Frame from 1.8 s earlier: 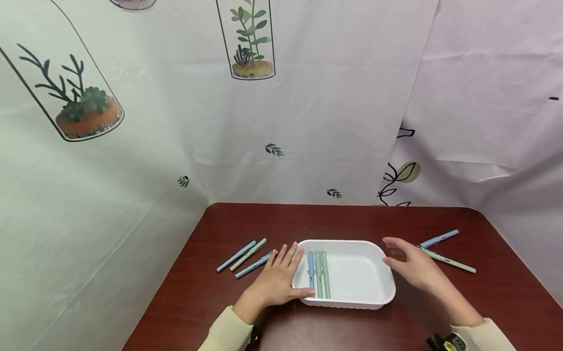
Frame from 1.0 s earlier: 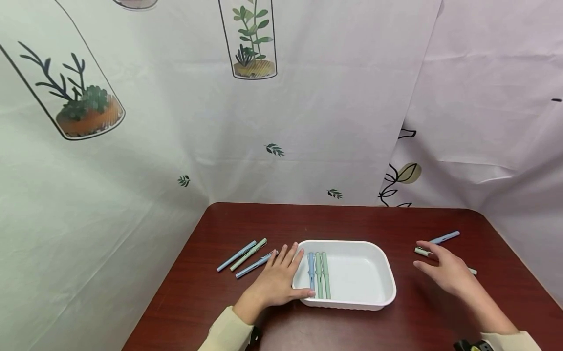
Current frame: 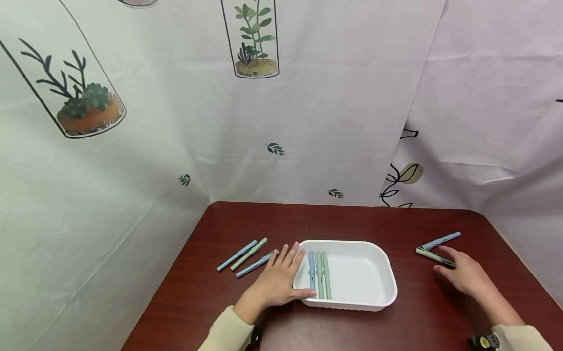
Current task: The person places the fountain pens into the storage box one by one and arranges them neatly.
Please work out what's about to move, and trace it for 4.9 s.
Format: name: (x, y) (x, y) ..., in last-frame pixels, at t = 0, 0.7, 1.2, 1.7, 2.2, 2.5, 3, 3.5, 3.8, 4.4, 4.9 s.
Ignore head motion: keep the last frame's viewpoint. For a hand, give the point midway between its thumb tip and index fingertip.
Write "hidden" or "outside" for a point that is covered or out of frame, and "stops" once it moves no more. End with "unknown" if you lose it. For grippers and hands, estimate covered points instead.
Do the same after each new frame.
green fountain pen: (446, 261) (446, 261) (438, 266) (430, 266) (414, 263) (402, 263) (387, 264) (373, 267) (364, 268) (351, 269) (345, 271)
right hand: (440, 258) (440, 262) (437, 266) (427, 264) (411, 260) (398, 257) (381, 259) (369, 261) (359, 261) (348, 265) (342, 268)

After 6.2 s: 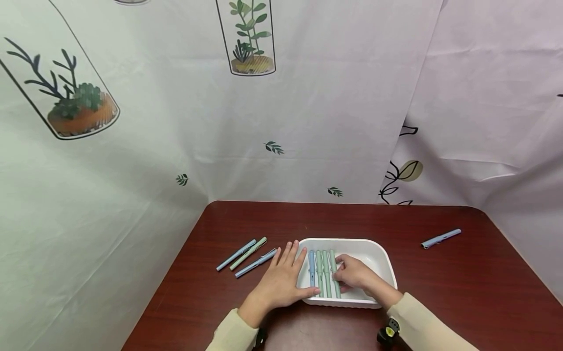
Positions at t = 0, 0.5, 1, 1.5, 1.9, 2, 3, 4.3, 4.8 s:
right hand: (332, 274) (333, 273) (342, 267) (362, 256) (382, 246) (389, 244) (425, 246) (438, 244) (434, 245)

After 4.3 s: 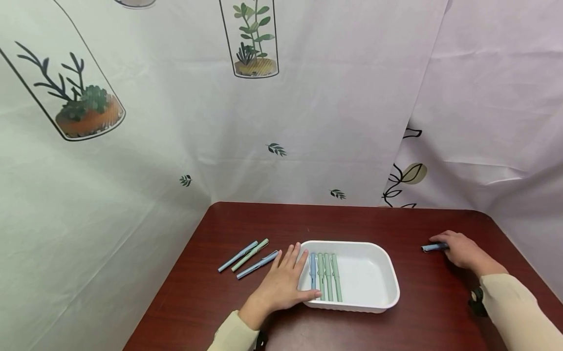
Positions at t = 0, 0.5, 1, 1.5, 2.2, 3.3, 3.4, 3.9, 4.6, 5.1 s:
blue fountain pen: (443, 246) (438, 245) (427, 252) (414, 260) (390, 267) (367, 271) (366, 271) (361, 272) (352, 273) (346, 275)
right hand: (442, 248) (438, 248) (421, 249) (406, 253) (384, 259) (362, 264) (360, 265) (355, 265) (345, 268) (340, 273)

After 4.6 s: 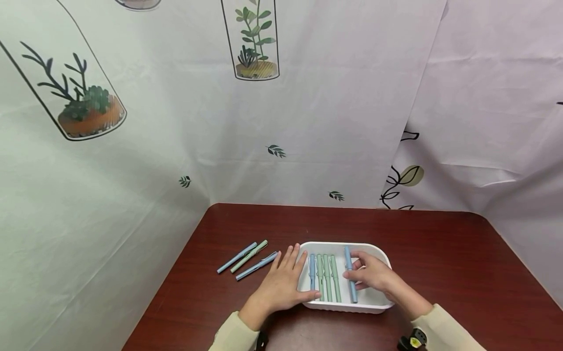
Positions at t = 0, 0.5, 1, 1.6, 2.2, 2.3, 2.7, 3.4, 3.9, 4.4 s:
right hand: (344, 269) (340, 273) (340, 276) (339, 277) (343, 272) (346, 268) (360, 264) (375, 272) (378, 279) (376, 282)

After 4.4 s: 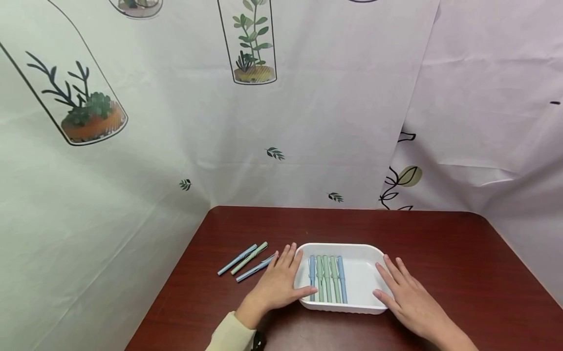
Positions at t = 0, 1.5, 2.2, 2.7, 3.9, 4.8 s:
blue fountain pen: (238, 259) (238, 259) (239, 257) (237, 251) (260, 259) (300, 264)
left hand: (305, 271) (237, 254) (235, 255) (234, 253) (257, 253) (299, 257)

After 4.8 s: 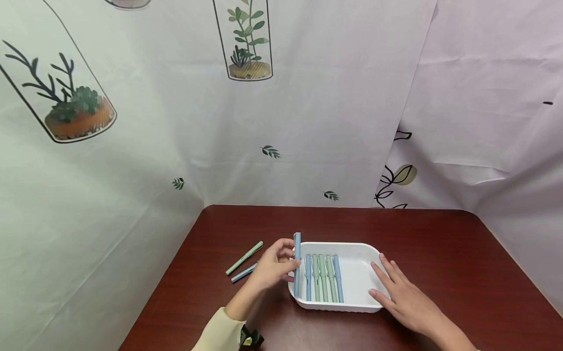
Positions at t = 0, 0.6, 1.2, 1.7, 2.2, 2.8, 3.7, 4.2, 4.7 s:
blue fountain pen: (297, 264) (313, 266) (328, 266) (340, 269) (350, 271) (356, 274) (364, 277) stops
left hand: (296, 257) (312, 257) (327, 259) (339, 263) (349, 266) (356, 269) (364, 278) stops

